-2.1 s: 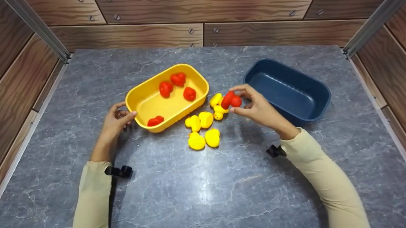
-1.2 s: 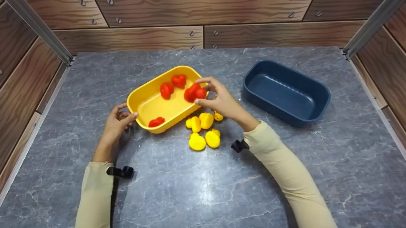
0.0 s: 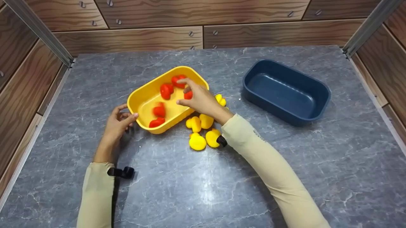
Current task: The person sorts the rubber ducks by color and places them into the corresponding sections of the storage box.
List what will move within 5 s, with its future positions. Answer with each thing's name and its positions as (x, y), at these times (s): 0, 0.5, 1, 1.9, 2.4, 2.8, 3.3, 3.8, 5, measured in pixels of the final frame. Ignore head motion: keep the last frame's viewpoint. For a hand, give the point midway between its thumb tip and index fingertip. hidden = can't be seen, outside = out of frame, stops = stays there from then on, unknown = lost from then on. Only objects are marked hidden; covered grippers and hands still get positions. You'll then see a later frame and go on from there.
red rubber duck: (159, 110) (147, 107) stops
left hand: (142, 113) (138, 111) (140, 106) (182, 124) (196, 134) (199, 138) (201, 142) stops
right hand: (184, 96) (193, 90) (220, 78) (293, 78) (312, 87) (319, 88) (323, 91) (321, 97) (320, 98)

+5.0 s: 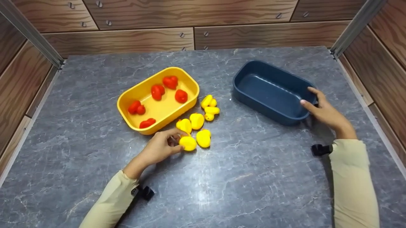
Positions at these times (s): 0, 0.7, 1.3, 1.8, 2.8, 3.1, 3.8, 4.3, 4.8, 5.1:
yellow rubber duck: (188, 143) (193, 139) (209, 124) (227, 112) (260, 97) (267, 93) (268, 88) (266, 83) (263, 92) (255, 92)
left hand: (192, 144) (197, 140) (211, 125) (226, 114) (257, 100) (262, 96) (264, 93) (262, 87) (258, 85) (256, 84)

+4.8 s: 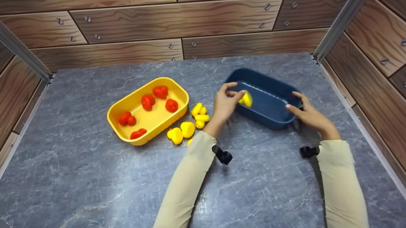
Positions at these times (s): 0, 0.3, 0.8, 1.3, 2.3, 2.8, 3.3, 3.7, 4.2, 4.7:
yellow rubber duck: (246, 99) (236, 99) stops
yellow rubber duck: (190, 143) (190, 143) (190, 143) (190, 143) (190, 143) (195, 146) (196, 147) (196, 149) (199, 148) (204, 136)
dark blue plastic bin: (262, 98) (262, 98) (262, 98) (262, 98) (257, 99) (253, 100) stops
left hand: (245, 92) (243, 91) (227, 95) (210, 105) (204, 141) (203, 146) (203, 149) (203, 149) (205, 148) (207, 137)

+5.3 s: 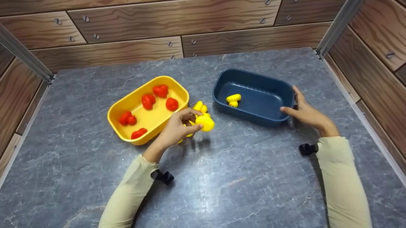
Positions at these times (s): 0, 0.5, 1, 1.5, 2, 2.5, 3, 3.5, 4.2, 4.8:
yellow rubber duck: (205, 124) (220, 108) (238, 100) (253, 98) (264, 98) (263, 95) (265, 98) (276, 100) stops
left hand: (208, 124) (223, 110) (240, 103) (255, 100) (265, 100) (264, 98) (264, 96) (249, 96) (230, 99) (219, 114)

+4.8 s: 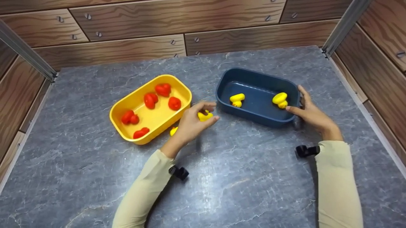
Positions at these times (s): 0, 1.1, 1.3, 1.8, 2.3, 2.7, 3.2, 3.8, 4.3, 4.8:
yellow rubber duck: hidden (191, 128) (191, 128) (191, 129) (192, 131) (193, 131) (194, 130) (197, 127) (199, 122) (196, 117)
left hand: (222, 115) (201, 129) (200, 131) (198, 132) (197, 134) (197, 134) (200, 134) (204, 130) (204, 126) (202, 120)

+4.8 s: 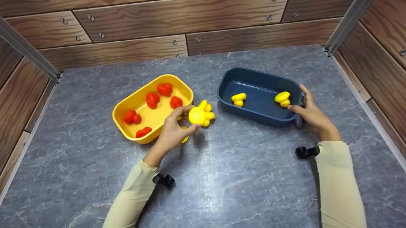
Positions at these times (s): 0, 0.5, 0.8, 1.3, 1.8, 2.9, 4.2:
yellow rubber duck: (197, 116) (200, 112) (209, 101) (220, 87) (231, 73) (242, 77) (227, 98)
left hand: (204, 120) (207, 115) (215, 105) (225, 92) (236, 78) (247, 80) (231, 87)

